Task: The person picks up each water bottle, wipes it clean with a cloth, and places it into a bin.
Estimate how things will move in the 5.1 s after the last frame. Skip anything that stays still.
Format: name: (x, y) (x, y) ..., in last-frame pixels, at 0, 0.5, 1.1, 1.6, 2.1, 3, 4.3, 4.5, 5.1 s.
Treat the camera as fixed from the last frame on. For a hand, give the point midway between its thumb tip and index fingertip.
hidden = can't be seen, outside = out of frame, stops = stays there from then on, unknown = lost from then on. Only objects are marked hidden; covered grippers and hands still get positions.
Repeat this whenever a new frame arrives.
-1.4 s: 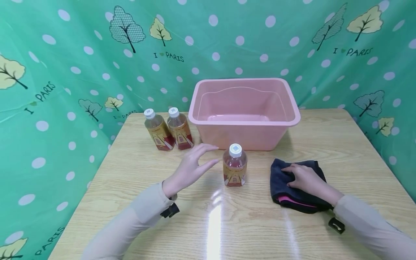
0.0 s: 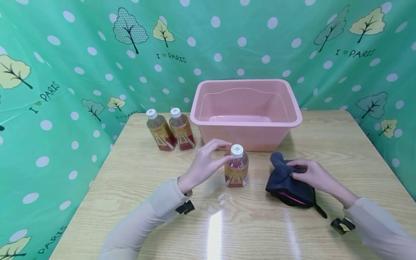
dark gray folded cloth: (290, 183) (285, 179) (276, 177) (267, 175) (260, 174) (259, 177) (265, 183) (265, 183) (262, 176)
right hand: (288, 170) (286, 167) (277, 164) (268, 161) (261, 161) (257, 165) (255, 173) (256, 172) (259, 163)

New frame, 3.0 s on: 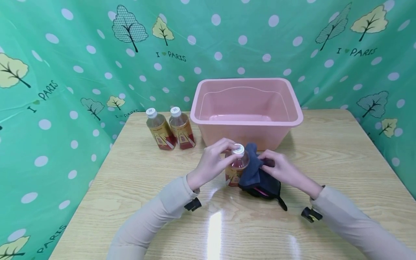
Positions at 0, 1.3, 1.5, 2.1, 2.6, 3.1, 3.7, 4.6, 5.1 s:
dark gray folded cloth: (260, 176) (266, 183) (266, 183) (263, 176) (262, 174) (261, 176) (263, 180) (264, 181) (261, 175)

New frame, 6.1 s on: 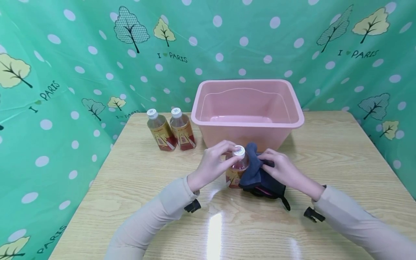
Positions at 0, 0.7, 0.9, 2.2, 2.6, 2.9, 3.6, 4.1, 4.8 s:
dark gray folded cloth: (261, 176) (262, 180) (263, 181) (269, 183) (272, 183) (274, 182) (274, 182) (274, 182) (273, 178)
right hand: (258, 163) (256, 168) (256, 170) (265, 172) (270, 171) (273, 171) (273, 172) (272, 172) (273, 167)

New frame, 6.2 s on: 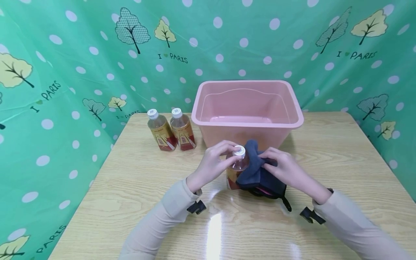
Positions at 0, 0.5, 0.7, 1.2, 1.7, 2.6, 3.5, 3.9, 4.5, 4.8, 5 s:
dark gray folded cloth: (261, 175) (259, 177) (259, 178) (261, 182) (265, 186) (262, 176) (260, 179) (262, 182) (264, 185) (262, 183) (260, 181)
right hand: (260, 162) (258, 165) (258, 167) (257, 171) (255, 176) (259, 164) (257, 168) (256, 172) (255, 175) (256, 171) (257, 168)

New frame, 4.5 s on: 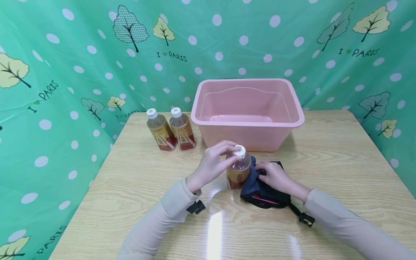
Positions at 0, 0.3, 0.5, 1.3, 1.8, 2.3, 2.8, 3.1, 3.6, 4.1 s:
right hand: (255, 174) (257, 171) (257, 167) (258, 167) (257, 171) (255, 175) (256, 176) (259, 175) (267, 174) (271, 174)

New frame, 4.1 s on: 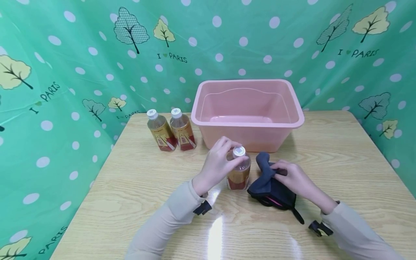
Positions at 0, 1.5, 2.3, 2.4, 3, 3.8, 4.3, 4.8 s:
dark gray folded cloth: (270, 185) (270, 184) (268, 179) (268, 178) (263, 175) (258, 176) (259, 179) (262, 184)
right hand: (271, 174) (269, 175) (268, 169) (268, 167) (264, 163) (257, 164) (257, 169) (255, 174)

